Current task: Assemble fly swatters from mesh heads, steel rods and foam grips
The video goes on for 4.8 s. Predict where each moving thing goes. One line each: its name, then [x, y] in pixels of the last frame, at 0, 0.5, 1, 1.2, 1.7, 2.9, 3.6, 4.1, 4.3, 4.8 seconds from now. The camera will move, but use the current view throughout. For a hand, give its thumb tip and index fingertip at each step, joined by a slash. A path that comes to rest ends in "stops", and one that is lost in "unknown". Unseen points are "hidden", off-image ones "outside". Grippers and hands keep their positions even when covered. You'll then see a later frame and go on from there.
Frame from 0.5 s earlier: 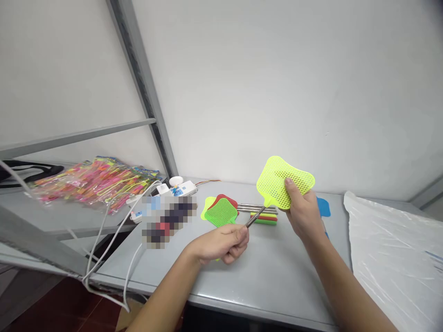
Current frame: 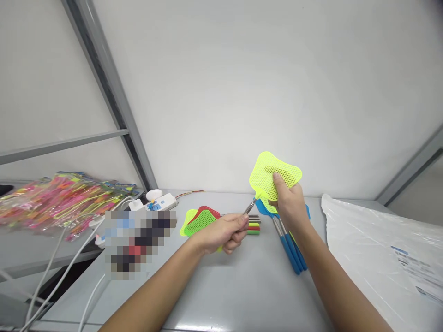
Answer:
yellow mesh swatter head: [273, 176] [263, 191] [280, 185] [274, 184] [298, 177] [392, 177] outside [439, 179] hidden hidden
steel rod with yellow grip: [239, 219] [229, 238] [240, 244] [238, 247] [246, 243] [283, 242] [320, 235] [320, 236] [323, 242] [322, 230]
left hand: [251, 214]/[239, 230] [245, 217]/[245, 232] [250, 227]/[247, 244] [250, 231]/[252, 248] [252, 230]/[247, 249] [262, 248]/[247, 268] [260, 253]/[242, 269] [263, 257]/[247, 271] [264, 259]/[247, 273] [247, 238]/[242, 256]
right hand: [276, 175]/[268, 176] [259, 195]/[260, 204] [269, 191]/[274, 206] [256, 199]/[255, 211] [281, 186]/[276, 196] [295, 229]/[286, 238] [322, 228]/[312, 235] [290, 239]/[279, 248] [305, 241]/[296, 246] [333, 224]/[320, 227]

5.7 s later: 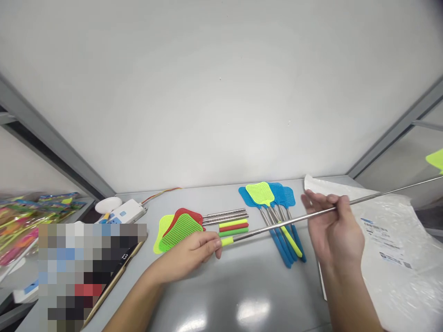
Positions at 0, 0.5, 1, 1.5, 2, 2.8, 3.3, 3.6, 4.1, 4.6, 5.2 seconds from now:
yellow mesh swatter head: [436, 160] [375, 155] [351, 177] [276, 193] [263, 177] [268, 187] [275, 189] [275, 190] stops
steel rod with yellow grip: [322, 212] [280, 215] [263, 218] [240, 236] [261, 237] [288, 225] [292, 230] stops
left hand: [224, 240]/[220, 261] [229, 240]/[228, 263] [221, 234]/[219, 255] [234, 240]/[233, 262] [251, 250]/[258, 258] [286, 252]/[295, 247] [280, 246]/[289, 246] [283, 245]/[289, 243] [239, 238]/[244, 237] [189, 263]/[196, 252] [187, 269]/[197, 253]
right hand: [338, 196]/[330, 204] [261, 217]/[245, 207] [329, 181]/[308, 176] [261, 201]/[243, 197] [259, 217]/[256, 228] [283, 204]/[280, 200] [286, 208]/[283, 202] [284, 209]/[282, 205] [284, 209]/[283, 204] [254, 210]/[252, 207] [220, 214]/[222, 219]

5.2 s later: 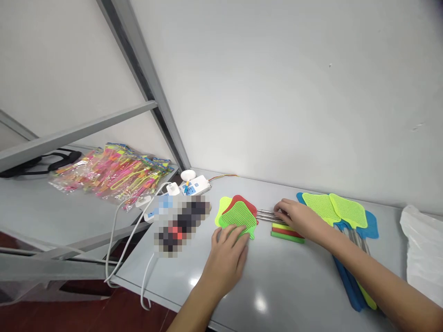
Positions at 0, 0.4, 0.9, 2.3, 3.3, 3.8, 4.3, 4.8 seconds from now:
green mesh swatter head: [238, 219] [238, 219] [238, 219] [238, 219] [238, 219] [239, 221] [299, 214] [324, 222]
telescopic steel rod: [273, 212] [275, 208] [361, 223] [303, 273] [227, 243] [219, 237] [252, 250] [289, 264]
left hand: [244, 247]/[252, 238] [272, 258]/[276, 250] [274, 247]/[273, 245] [275, 291]/[283, 289] [219, 262]/[228, 270] [212, 252]/[221, 256] [242, 268]/[250, 274] [285, 281]/[289, 292]
right hand: [277, 211]/[277, 215] [275, 207]/[277, 209] [351, 227]/[358, 222] [292, 286]/[292, 298] [229, 223]/[221, 216] [234, 223]/[244, 201] [308, 211]/[306, 216] unknown

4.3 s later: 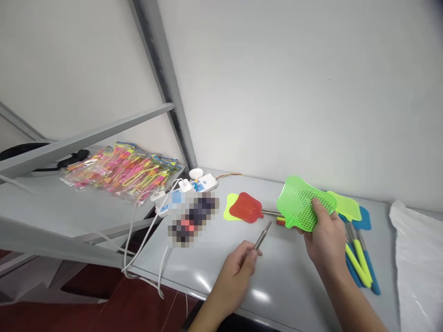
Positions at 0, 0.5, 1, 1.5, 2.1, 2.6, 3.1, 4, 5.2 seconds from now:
green mesh swatter head: [303, 204] [321, 209] [342, 215] [328, 220] [342, 222] [374, 223] [416, 216] outside hidden
telescopic steel rod: [262, 238] [300, 249] [316, 253] [316, 274] [324, 267] [335, 273] [353, 267] [392, 268] [397, 256]
green foam grip: hidden hidden hidden [305, 328] outside outside hidden hidden hidden
left hand: [255, 250]/[261, 258] [294, 259]/[297, 271] [312, 261]/[312, 280] [322, 251]/[332, 269] [332, 263]/[332, 287] [334, 276]/[329, 300] [338, 275]/[333, 300] [321, 281]/[314, 303] [288, 262]/[281, 280]

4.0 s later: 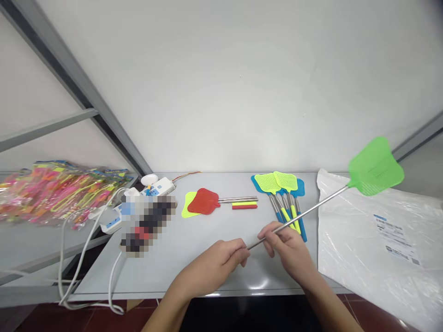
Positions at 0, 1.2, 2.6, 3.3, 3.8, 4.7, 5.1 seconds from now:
green mesh swatter head: [375, 167] hidden [360, 195] [309, 191] [284, 198] [291, 183] [318, 148]
telescopic steel rod: [291, 221] [292, 212] [281, 215] [242, 218] [240, 223] [258, 214] [310, 190]
green foam grip: hidden hidden [186, 246] [182, 239] [217, 235] [240, 233] [310, 210]
left hand: [247, 248]/[243, 267] [223, 241]/[220, 258] [187, 242]/[190, 251] [182, 238]/[185, 247] [209, 231]/[213, 245] [236, 227]/[243, 242] [273, 225]/[277, 223]
right hand: [265, 229]/[260, 238] [293, 205]/[285, 212] [319, 188]/[305, 185] [292, 191]/[279, 189] [260, 207]/[244, 203] [285, 186]/[276, 184] [296, 204]/[295, 198]

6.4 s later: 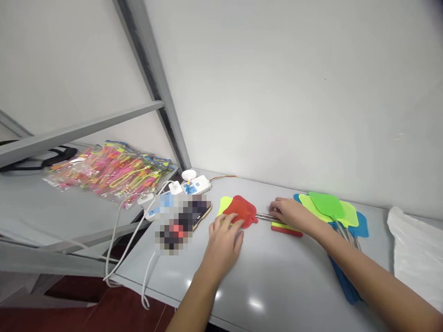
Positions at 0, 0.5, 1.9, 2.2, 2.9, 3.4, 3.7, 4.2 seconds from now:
telescopic steel rod: [273, 217] [270, 216] [362, 241] [356, 253] [317, 249] [304, 263] [280, 273] [222, 236]
red foam grip: [287, 231] [287, 231] [295, 260] [282, 261] [275, 263] [270, 267] [267, 270] [214, 284]
left hand: [240, 232]/[246, 223] [235, 231]/[241, 222] [293, 261]/[291, 257] [294, 269]/[294, 265] [282, 269]/[289, 269] [282, 272]/[287, 280] [270, 277]/[272, 289] [216, 257]/[222, 272]
right hand: [273, 211]/[273, 215] [267, 217]/[271, 219] [367, 228]/[375, 230] [373, 238]/[382, 240] [308, 244]/[306, 257] [316, 235]/[300, 246] [302, 228]/[297, 265] [228, 209]/[229, 196]

